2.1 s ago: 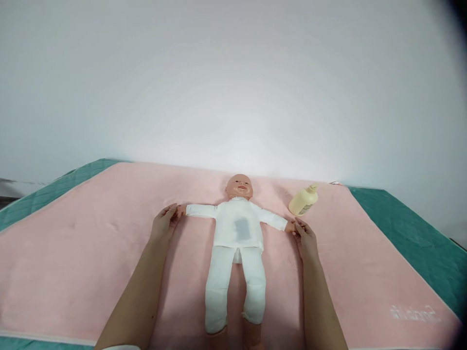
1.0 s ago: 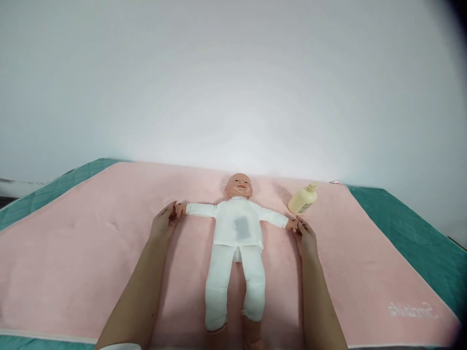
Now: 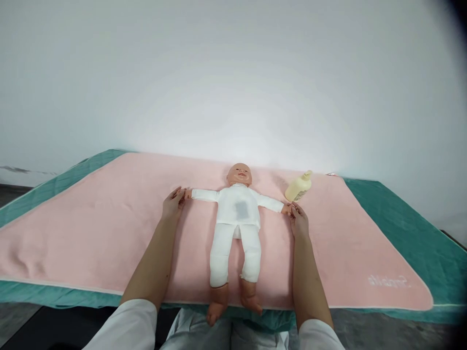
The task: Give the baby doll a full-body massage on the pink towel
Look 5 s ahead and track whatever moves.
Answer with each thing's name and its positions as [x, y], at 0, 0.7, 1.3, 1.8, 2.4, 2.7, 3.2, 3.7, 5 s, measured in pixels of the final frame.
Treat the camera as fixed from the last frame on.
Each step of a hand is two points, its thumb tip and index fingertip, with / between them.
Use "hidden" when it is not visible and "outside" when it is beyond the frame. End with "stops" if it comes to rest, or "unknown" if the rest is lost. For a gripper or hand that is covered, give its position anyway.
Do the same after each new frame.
left hand: [184, 192]/[182, 188] [183, 191]/[181, 188] [183, 193]/[183, 194] [214, 200]/[208, 194] [236, 223]/[240, 216] [236, 221]/[242, 217] [208, 199]/[201, 190] [180, 198]/[181, 196] [232, 216]/[238, 211]
right hand: [291, 207]/[293, 203] [293, 206]/[296, 202] [292, 205]/[290, 203] [273, 211]/[277, 200] [251, 224]/[245, 216] [250, 225]/[243, 217] [277, 209]/[282, 201] [291, 207]/[291, 208] [255, 222]/[250, 214]

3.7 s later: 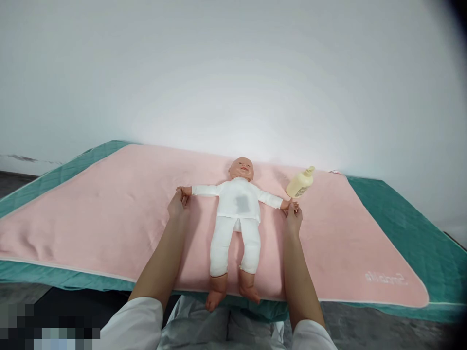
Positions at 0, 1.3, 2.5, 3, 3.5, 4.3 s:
left hand: [182, 190]/[183, 188] [232, 209]/[238, 204] [222, 201]/[222, 194] [188, 185]/[184, 182] [183, 191]/[181, 189] [192, 186]/[188, 182]
right hand: [292, 202]/[291, 203] [255, 215]/[250, 207] [262, 211]/[261, 203] [293, 202]/[292, 200] [293, 205]/[293, 207] [290, 203]/[291, 199]

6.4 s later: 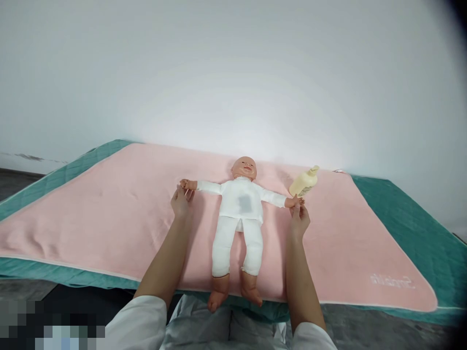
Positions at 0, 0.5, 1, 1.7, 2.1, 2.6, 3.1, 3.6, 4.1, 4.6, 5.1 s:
left hand: [179, 184]/[185, 184] [187, 189]/[188, 189] [205, 189]/[196, 178] [232, 208]/[238, 203] [235, 212]/[243, 209] [233, 210]/[241, 205] [205, 189]/[201, 181] [187, 195]/[187, 191] [191, 187]/[190, 190] [227, 204]/[226, 197] [237, 218]/[240, 206]
right hand: [299, 204]/[297, 200] [292, 206]/[293, 202] [283, 205]/[294, 196] [258, 216]/[254, 208] [252, 220]/[249, 211] [252, 221]/[252, 208] [288, 205]/[294, 199] [296, 205]/[297, 207] [293, 204]/[298, 202] [265, 213]/[266, 206] [255, 219]/[251, 212]

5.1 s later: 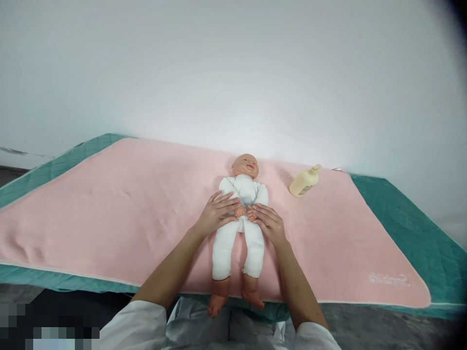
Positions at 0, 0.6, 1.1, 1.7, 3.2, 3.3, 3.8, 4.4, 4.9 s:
left hand: [237, 219]/[241, 206] [238, 216]/[242, 206] [237, 214]/[240, 202] [180, 184]/[186, 180] [229, 214]/[230, 190] [232, 218]/[237, 195] [237, 222]/[243, 203] [238, 223]/[245, 205] [213, 194]/[207, 185]
right hand: [256, 220]/[252, 212] [254, 221]/[250, 215] [256, 219]/[256, 211] [300, 204]/[297, 200] [265, 216]/[266, 202] [263, 218]/[261, 205] [258, 220]/[253, 211] [257, 221]/[251, 211] [265, 213]/[269, 202]

